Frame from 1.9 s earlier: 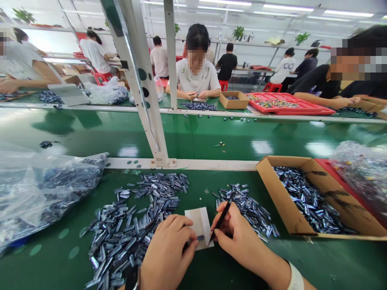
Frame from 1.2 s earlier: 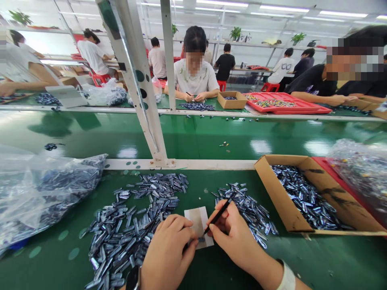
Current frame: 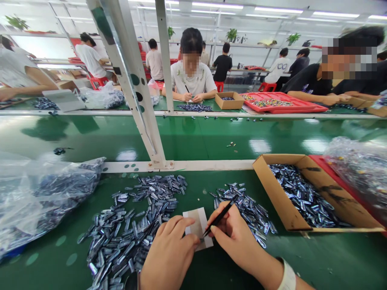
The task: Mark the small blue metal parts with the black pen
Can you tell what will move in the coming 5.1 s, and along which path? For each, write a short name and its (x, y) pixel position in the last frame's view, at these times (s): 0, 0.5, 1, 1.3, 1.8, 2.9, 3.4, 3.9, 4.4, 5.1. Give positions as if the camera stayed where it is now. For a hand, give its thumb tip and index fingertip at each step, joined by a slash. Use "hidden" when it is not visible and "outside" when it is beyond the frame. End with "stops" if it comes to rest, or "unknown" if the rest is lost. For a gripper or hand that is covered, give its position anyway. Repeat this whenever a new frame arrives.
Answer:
black pen-like tweezers: (220, 216) (253, 201) (215, 232) (220, 241) (227, 265) (224, 213) (227, 211) (224, 213) stops
white sheet with beige strip: (197, 229) (197, 229) (195, 238) (195, 241) (199, 246) (203, 255) stops
small blue metal part: hidden hidden hidden hidden (189, 243) (196, 246) (201, 246) stops
left hand: (187, 243)/(197, 247) (166, 210)/(173, 205) (176, 221)/(182, 224) (187, 245)/(199, 244) (187, 240)/(197, 243) (187, 250)/(195, 247) (192, 249)/(198, 256) stops
right hand: (211, 229)/(213, 221) (231, 204)/(239, 201) (210, 247)/(207, 239) (219, 264)/(210, 252) (211, 286)/(206, 283) (214, 220)/(219, 215) (211, 219)/(217, 215) stops

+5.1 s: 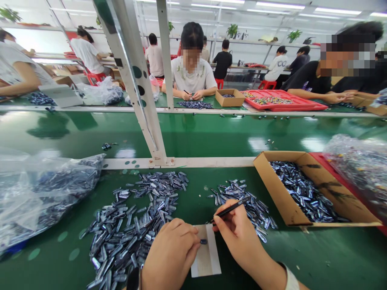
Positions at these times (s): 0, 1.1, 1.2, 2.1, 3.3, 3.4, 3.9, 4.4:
black pen-like tweezers: (227, 210) (228, 211) (227, 210) (228, 208) (228, 208) (229, 207) (223, 217) (222, 218)
right hand: (216, 214)/(219, 213) (215, 217)/(222, 212) (215, 216)/(222, 211) (212, 213)/(222, 208) (216, 209)/(226, 207) (215, 210)/(225, 208) (210, 224)/(218, 219) (211, 226)/(218, 220)

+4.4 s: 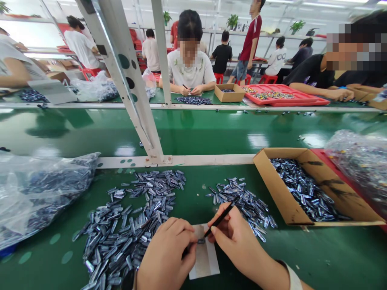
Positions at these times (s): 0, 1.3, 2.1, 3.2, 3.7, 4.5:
black pen-like tweezers: (220, 218) (239, 207) (226, 211) (224, 208) (222, 214) (220, 215)
small blue metal part: (200, 241) (209, 219) hidden hidden hidden hidden
left hand: (188, 244)/(198, 248) (176, 218)/(182, 213) (193, 243)/(202, 247) (187, 242)/(195, 250) stops
right hand: (209, 227)/(216, 220) (222, 213)/(230, 209) (213, 218)/(223, 210) (210, 213)/(223, 207) (208, 221)/(220, 212) (207, 224)/(219, 214)

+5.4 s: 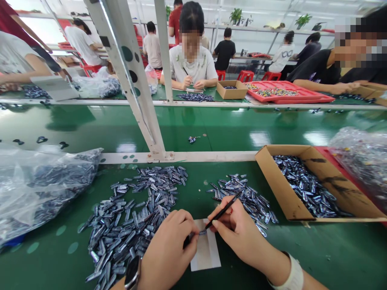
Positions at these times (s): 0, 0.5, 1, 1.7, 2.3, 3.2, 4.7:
black pen-like tweezers: (223, 211) (223, 211) (224, 212) (239, 197) (232, 202) (225, 205) (225, 204)
small blue metal part: hidden hidden hidden (174, 193) (183, 209) (199, 239) (202, 238)
left hand: (190, 235)/(197, 241) (191, 237)/(203, 241) (192, 240)/(206, 242) (169, 202)/(176, 200) (185, 225)/(198, 225) (187, 238)/(195, 246) (191, 237)/(198, 247)
right hand: (213, 220)/(219, 211) (214, 219)/(219, 211) (213, 220)/(218, 215) (230, 199)/(237, 192) (220, 211)/(224, 202) (217, 212)/(221, 200) (215, 206)/(227, 198)

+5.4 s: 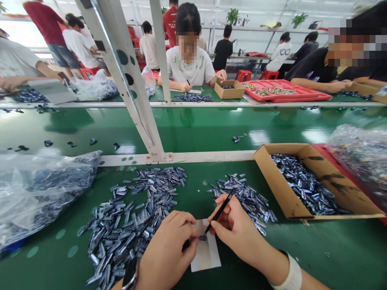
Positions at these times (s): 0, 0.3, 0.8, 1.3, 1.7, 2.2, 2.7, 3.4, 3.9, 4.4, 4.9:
black pen-like tweezers: (219, 213) (219, 214) (221, 219) (229, 215) (241, 199) (227, 206) (224, 209) (220, 209) (222, 207) (221, 207) (217, 214)
small blue metal part: (203, 238) (203, 238) (203, 236) (204, 229) hidden hidden hidden hidden hidden hidden hidden
left hand: (191, 237)/(198, 246) (192, 238)/(199, 245) (189, 239)/(201, 246) (186, 230)/(196, 232) (169, 204)/(174, 207) (199, 243)/(206, 241) (185, 239)/(193, 246) (188, 239)/(196, 247) stops
right hand: (210, 224)/(216, 207) (212, 227)/(215, 209) (213, 232)/(212, 220) (219, 222)/(219, 212) (228, 203)/(237, 192) (217, 215)/(221, 205) (216, 218)/(219, 211) (213, 218)/(217, 206) (212, 215)/(219, 205) (212, 215)/(219, 205) (207, 226)/(214, 214)

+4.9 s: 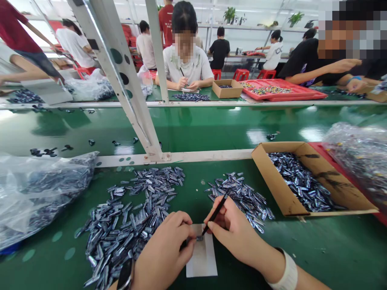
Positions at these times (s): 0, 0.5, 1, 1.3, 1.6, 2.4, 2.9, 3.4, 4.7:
black pen-like tweezers: (215, 213) (215, 213) (217, 218) (219, 218) (219, 220) (235, 203) (219, 220) (220, 211) (219, 204)
white sheet with beige strip: (201, 250) (201, 250) (201, 250) (201, 250) (201, 250) (201, 250) (201, 242) stops
left hand: (187, 239)/(195, 246) (187, 239)/(195, 246) (188, 241)/(195, 246) (187, 244)/(196, 250) (186, 245)/(197, 246) (168, 200)/(172, 205) (186, 229)/(202, 228) (190, 228)/(199, 233) (188, 234)/(196, 243)
right hand: (205, 225)/(212, 213) (207, 224)/(211, 212) (209, 230)/(209, 222) (211, 231)/(207, 225) (212, 230)/(209, 224) (222, 214)/(226, 208) (217, 233)/(215, 225) (213, 223)/(214, 215) (209, 212)/(215, 206)

